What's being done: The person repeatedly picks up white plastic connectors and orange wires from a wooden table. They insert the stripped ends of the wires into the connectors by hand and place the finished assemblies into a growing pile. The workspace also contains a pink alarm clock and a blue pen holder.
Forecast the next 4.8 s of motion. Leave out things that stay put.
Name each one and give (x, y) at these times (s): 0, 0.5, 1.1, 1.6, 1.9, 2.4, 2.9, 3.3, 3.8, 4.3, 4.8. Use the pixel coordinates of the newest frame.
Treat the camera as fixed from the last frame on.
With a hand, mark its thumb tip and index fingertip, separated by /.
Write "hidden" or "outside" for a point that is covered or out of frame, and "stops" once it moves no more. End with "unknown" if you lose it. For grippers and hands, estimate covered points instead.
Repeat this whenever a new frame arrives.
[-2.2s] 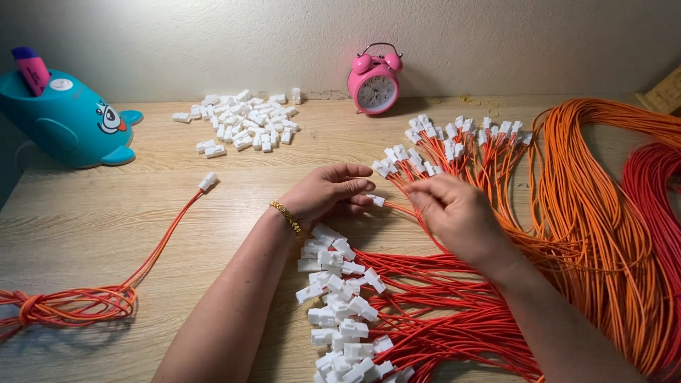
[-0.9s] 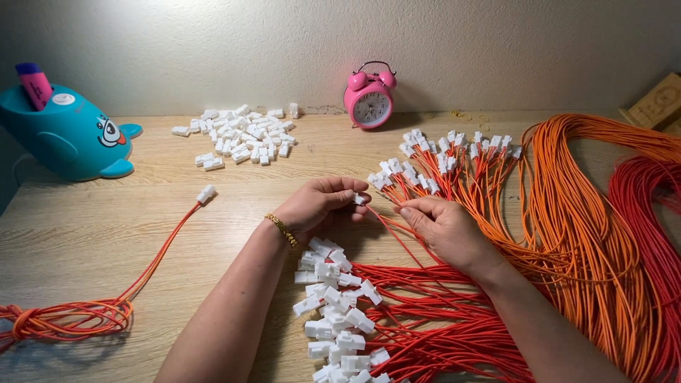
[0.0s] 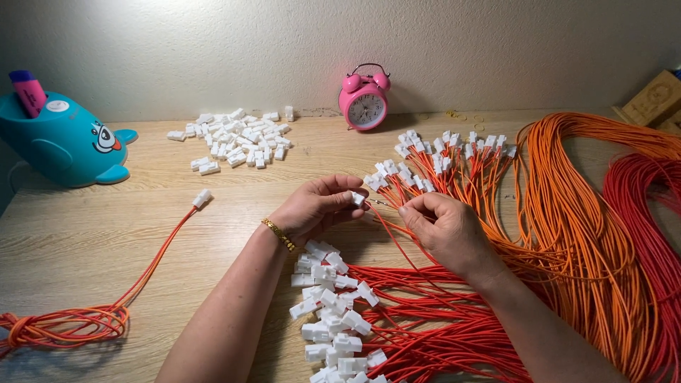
single orange wire with metal tip: (398, 209) (397, 208) (391, 212) (386, 212) (383, 212) (382, 212) (382, 208) (388, 210) (386, 211) (383, 210) (380, 211)
left hand: (353, 195)/(361, 185) (356, 195)/(360, 186) (359, 184)/(359, 200) (363, 186)/(360, 201) (365, 188)/(361, 202) (366, 189)/(360, 202) (364, 191)/(367, 195) (354, 192)/(362, 192) (360, 195)/(368, 195) (366, 200)/(371, 201) (364, 200)/(368, 201)
right hand: (404, 212)/(402, 218) (403, 213)/(404, 219) (400, 218)/(403, 225) (395, 215)/(397, 227) (391, 213)/(392, 228) (389, 213)/(391, 227) (390, 210)/(390, 223) (397, 215)/(399, 227) (393, 215)/(398, 228) (392, 213)/(394, 224) (384, 215)/(387, 225)

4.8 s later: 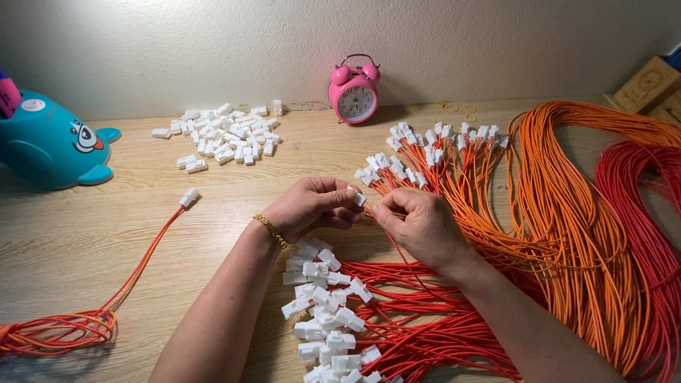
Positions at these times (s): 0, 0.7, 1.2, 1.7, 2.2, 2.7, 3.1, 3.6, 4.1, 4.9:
white connector with red wire: (359, 198) (357, 212) (406, 173) (385, 176) stops
single orange wire with metal tip: (371, 206) (372, 217) (390, 197) (403, 182) (403, 182) (403, 182) (403, 182) (403, 182) (403, 182) hidden
small bunch of orange wires with metal tips: hidden hidden hidden hidden outside (525, 288) (438, 222) (456, 348) (444, 196) (395, 186)
left hand: (356, 194)/(360, 196) (341, 183)/(346, 173) (359, 267)/(363, 261) (354, 253)/(360, 255) (357, 252)/(361, 253) (362, 257)/(365, 253) (364, 250)/(366, 245) (366, 249)/(366, 244) (359, 236)/(359, 233) (364, 287)/(372, 281)
right hand: (376, 210)/(379, 220) (376, 212)/(394, 176) (425, 184)/(426, 182) (486, 241)/(487, 241) (554, 382)/(538, 366) (545, 301)/(548, 312) (443, 233)/(453, 257) (469, 357)/(469, 335) (437, 218)/(439, 231) (390, 199)/(391, 208)

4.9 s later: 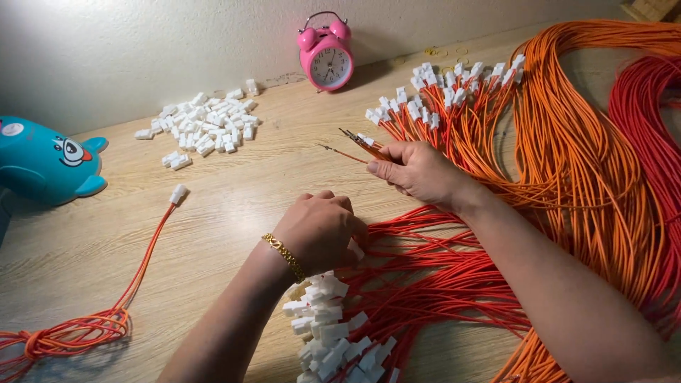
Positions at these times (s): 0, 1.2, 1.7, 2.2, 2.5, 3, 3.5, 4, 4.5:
small bunch of orange wires with metal tips: (372, 151) (357, 218) (374, 181) (371, 180) (363, 205) (367, 215) (373, 189) stops
small bunch of red wires with white connectors: hidden (331, 245) (307, 224) (333, 223) (302, 230) (321, 236) (300, 210) (301, 207) (304, 216)
left hand: (354, 257)/(363, 250) (327, 254)/(325, 245) (348, 281)/(339, 264) (347, 224)/(347, 221) (353, 332)/(335, 313) (343, 257)/(327, 236) (326, 278)/(324, 271) (293, 190)/(274, 167) (287, 212)/(286, 208)
right hand: (368, 166)/(372, 175) (369, 240)/(364, 236) (377, 206)/(369, 206) (370, 200)/(371, 211) (364, 229)/(366, 222) (378, 240)/(389, 235) (375, 213)/(379, 212) (366, 222)/(377, 213) (362, 222)/(370, 209)

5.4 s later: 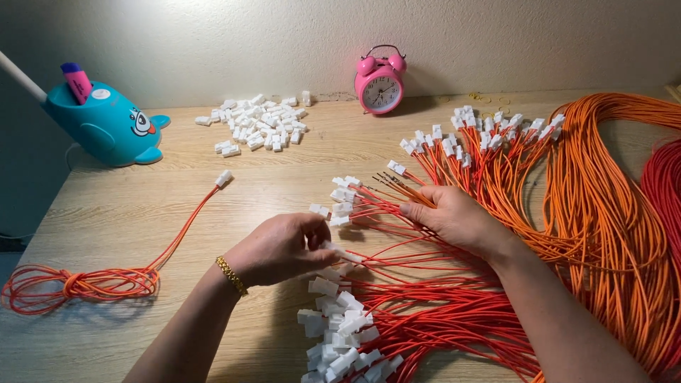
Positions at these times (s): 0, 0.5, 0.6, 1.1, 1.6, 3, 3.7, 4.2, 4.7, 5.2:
small bunch of orange wires with metal tips: (413, 194) (408, 200) (407, 199) (409, 196) (407, 199) (409, 183) (404, 170) (410, 172) (413, 176) (409, 177)
small bunch of red wires with white connectors: (343, 200) (338, 212) (340, 217) (345, 204) (344, 210) (345, 183) (346, 190) (347, 198) stops
white connector with red wire: hidden hidden hidden hidden hidden hidden (343, 165) (352, 168) (354, 169) (356, 173)
left hand: (336, 258)/(326, 250) (348, 200)/(349, 180) (351, 202)/(351, 195) (338, 235)/(338, 222) (347, 206)/(354, 188) (349, 167)/(346, 155) (347, 166)/(351, 151) (348, 167)/(353, 157) (350, 169)/(355, 157) (352, 171)/(355, 160)
right hand: (392, 213)/(400, 221) (393, 214)/(398, 219) (391, 215)/(399, 224) (405, 207)/(411, 221) (396, 209)/(411, 225) (415, 194)/(415, 208) (391, 181)/(396, 187) (387, 178)/(392, 186) (395, 186)/(398, 193) (390, 182)/(394, 194)

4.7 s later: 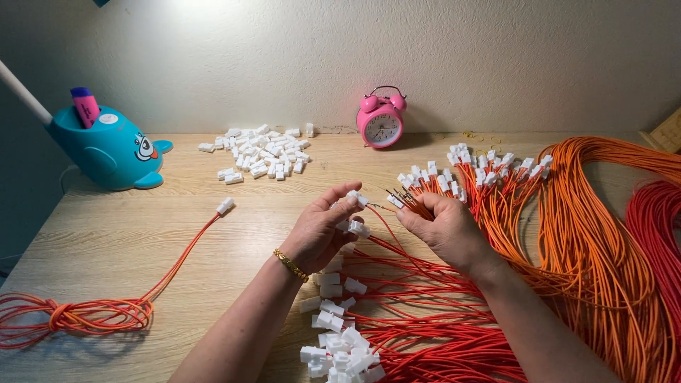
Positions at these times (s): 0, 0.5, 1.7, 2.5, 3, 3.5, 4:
small bunch of orange wires with metal tips: (417, 206) (415, 208) (416, 209) (415, 206) (414, 207) (441, 184) (416, 202)
small bunch of red wires with white connectors: (354, 228) (353, 228) (360, 236) (358, 237) (359, 238) (358, 226) (354, 212)
white connector with red wire: (359, 198) (361, 202) (371, 207) (371, 204) (371, 204) (410, 174) (393, 195)
left hand: (356, 198)/(359, 186) (358, 199)/(360, 189) (374, 207)/(370, 196) (369, 203)/(368, 193) (372, 204)/(369, 195) (360, 195)/(360, 193) (362, 206)/(358, 196)
right hand: (399, 215)/(402, 222) (396, 212)/(400, 223) (403, 216)/(407, 227) (398, 214)/(402, 219) (398, 212)/(403, 218) (423, 184)/(422, 204) (403, 213)/(393, 207)

